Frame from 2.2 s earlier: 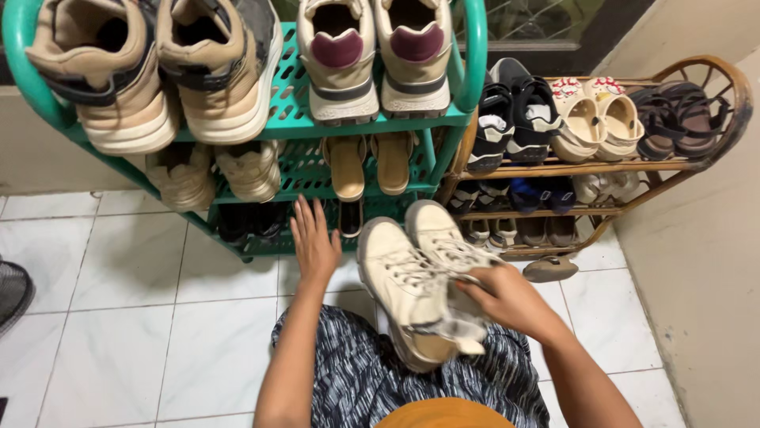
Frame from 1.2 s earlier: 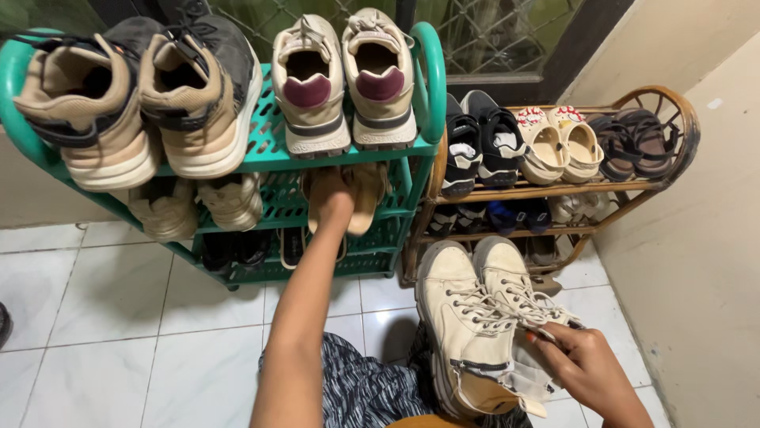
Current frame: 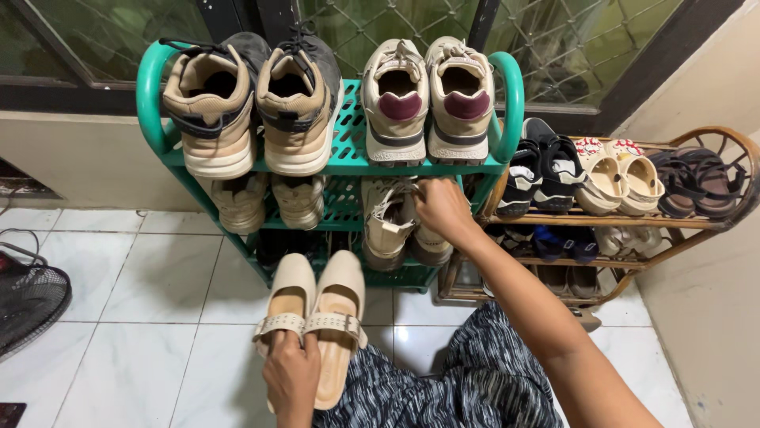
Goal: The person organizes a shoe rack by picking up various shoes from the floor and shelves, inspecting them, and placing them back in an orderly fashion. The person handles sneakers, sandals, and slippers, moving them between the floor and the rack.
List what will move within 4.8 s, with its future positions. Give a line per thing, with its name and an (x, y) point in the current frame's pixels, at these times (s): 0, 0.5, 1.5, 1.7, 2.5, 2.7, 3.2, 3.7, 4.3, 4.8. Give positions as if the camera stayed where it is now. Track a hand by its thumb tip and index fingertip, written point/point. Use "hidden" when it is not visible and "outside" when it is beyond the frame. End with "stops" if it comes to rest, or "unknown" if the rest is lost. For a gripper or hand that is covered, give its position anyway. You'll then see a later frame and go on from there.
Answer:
pair of cream lace-up boots: (404, 226) (403, 223) (405, 211) (405, 212) (403, 209) (414, 208) (401, 211) (398, 211) (402, 205) (405, 205)
pair of cream buckle-strap mules: (312, 323) (319, 323) (315, 320) (314, 319) (329, 318) (338, 314) (361, 316) (341, 314) (329, 309) (328, 312)
left hand: (308, 331)/(298, 333) (314, 330)/(305, 329) (311, 328)/(302, 330) (310, 327)/(301, 329) (325, 323)/(316, 311) (332, 319)/(324, 309) (361, 318)/(352, 305) (339, 315)/(328, 306) (324, 313)/(314, 301) (326, 315)/(315, 307)
right hand: (415, 194)/(420, 194) (407, 208)/(423, 192) (373, 270)/(404, 224) (372, 270)/(405, 223) (374, 242)/(400, 206) (405, 254)/(445, 221) (408, 249)/(442, 215) (409, 244)/(439, 215) (376, 242)/(372, 215) (387, 235)/(416, 205)

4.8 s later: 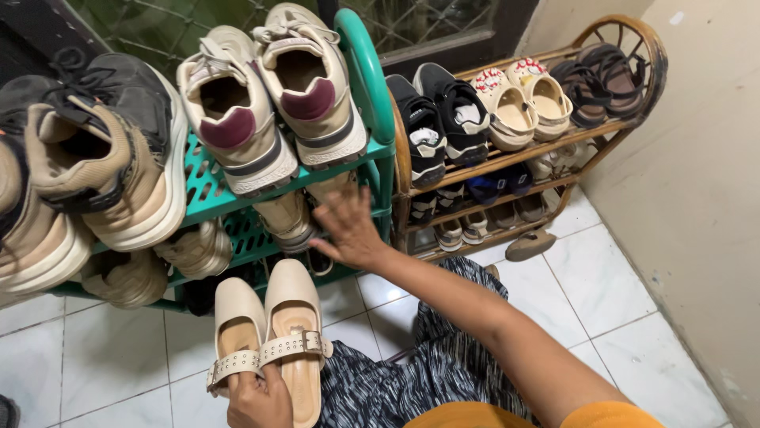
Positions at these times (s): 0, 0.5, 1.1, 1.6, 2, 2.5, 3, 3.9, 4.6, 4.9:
pair of cream buckle-strap mules: (268, 347) (272, 341) (263, 355) (282, 346) (310, 337) (377, 319) (372, 305) (371, 302) (401, 289) (387, 291)
left hand: (265, 354)/(251, 348) (269, 351)/(261, 353) (260, 363)/(252, 369) (278, 357)/(270, 356) (308, 346)/(303, 348) (378, 331)/(372, 334) (373, 316)/(365, 323) (386, 330)/(378, 316) outside outside
right hand: (307, 243)/(318, 208) (317, 224)/(344, 170) (310, 241)/(282, 230) (319, 244)/(308, 214) (344, 295)/(341, 276) (391, 330)/(376, 310) (382, 339)/(384, 315) (382, 319)/(377, 278) (409, 296)/(403, 262) (398, 303)/(389, 267)

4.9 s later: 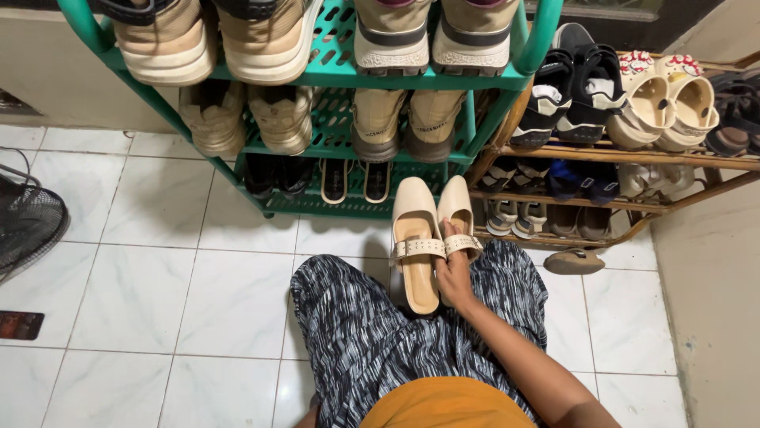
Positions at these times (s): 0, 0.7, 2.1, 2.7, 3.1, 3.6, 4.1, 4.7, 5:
pair of cream buckle-strap mules: (435, 243) (420, 239) (404, 203) (409, 224) (411, 232) (407, 197) (406, 191) (410, 188) (413, 184)
left hand: (329, 398)/(331, 401) (310, 358)/(307, 357) (406, 259)/(384, 219) (413, 281)/(388, 243) (416, 287)/(391, 249) (407, 226)/(390, 191) (407, 215)/(395, 184) (410, 211)/(401, 184) (414, 209)/(401, 180)
right hand: (441, 258)/(447, 221) (425, 250)/(430, 217) (408, 206)/(415, 180) (409, 231)/(416, 205) (413, 239)/(419, 213) (405, 182)/(412, 181) (404, 170)/(408, 165) (411, 206)/(430, 196) (410, 197)/(411, 198)

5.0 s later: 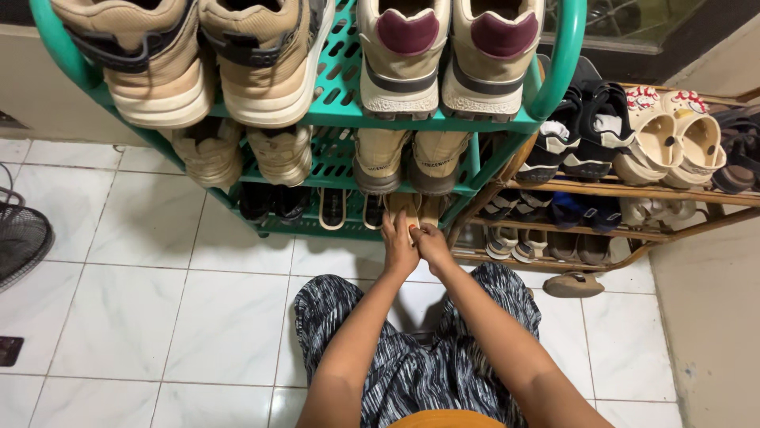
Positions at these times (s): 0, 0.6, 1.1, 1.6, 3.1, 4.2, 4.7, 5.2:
black sandal with cream rim: (373, 210) (373, 210) (373, 210) (373, 210) (377, 207) (364, 203) (357, 209) (357, 208)
left hand: (416, 237)/(402, 208) (303, 215)/(278, 228) (288, 195)/(296, 201) (279, 197)/(286, 202) (373, 215)/(375, 219) (375, 216)/(361, 223) (350, 220)/(354, 222) (374, 226)/(377, 234)
right hand: (411, 225)/(412, 225) (407, 220)/(408, 223) (408, 219)/(408, 222) (406, 218)/(405, 221) (415, 229)/(410, 227) (398, 219)/(395, 218) (406, 224)/(401, 223) (398, 225)/(395, 223)

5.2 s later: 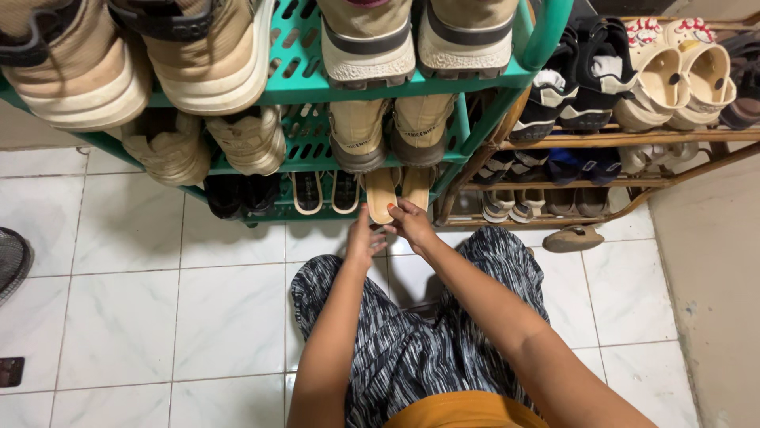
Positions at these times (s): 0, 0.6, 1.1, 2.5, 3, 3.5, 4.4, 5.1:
left hand: (364, 207)/(367, 215) (372, 217)/(374, 214) (368, 217)/(369, 214) (395, 201)/(375, 181) (392, 205)/(374, 181) (390, 203)/(382, 175) (389, 221)/(382, 190) (393, 226)/(385, 192)
right hand: (389, 204)/(385, 202) (409, 206)/(407, 213) (410, 187)/(408, 191) (404, 206)/(413, 184) (411, 203)/(412, 194) (411, 202)/(406, 186) (417, 218)/(410, 189) (422, 229)/(419, 193)

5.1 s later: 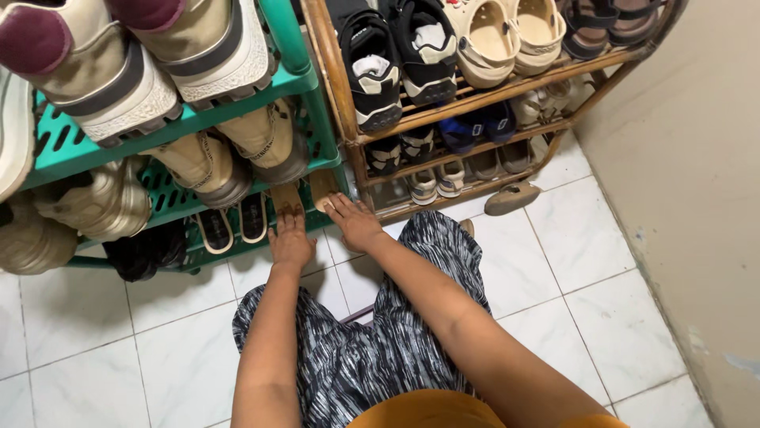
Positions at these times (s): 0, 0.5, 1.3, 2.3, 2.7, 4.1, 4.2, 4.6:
small tan clog with charms: (465, 227) (464, 226) (463, 225) (483, 193) (475, 189) (353, 244) (326, 255) (278, 286)
small tan clog with charms: (512, 199) (512, 199) (512, 199) (512, 199) (513, 196) (411, 217) (389, 227) (330, 250)
left hand: (314, 241)/(296, 209) (407, 233)/(393, 202) (454, 225)/(451, 198) (468, 220)/(467, 210) (462, 217)/(459, 209) (373, 266)/(366, 244) (353, 275)/(347, 251) (321, 297)/(314, 279)
right hand: (339, 237)/(325, 203) (458, 213)/(462, 201) (464, 241)/(460, 216) (491, 198)/(504, 185) (486, 198)/(503, 183) (405, 247)/(411, 236) (385, 260)/(391, 247) (334, 307)/(329, 280)

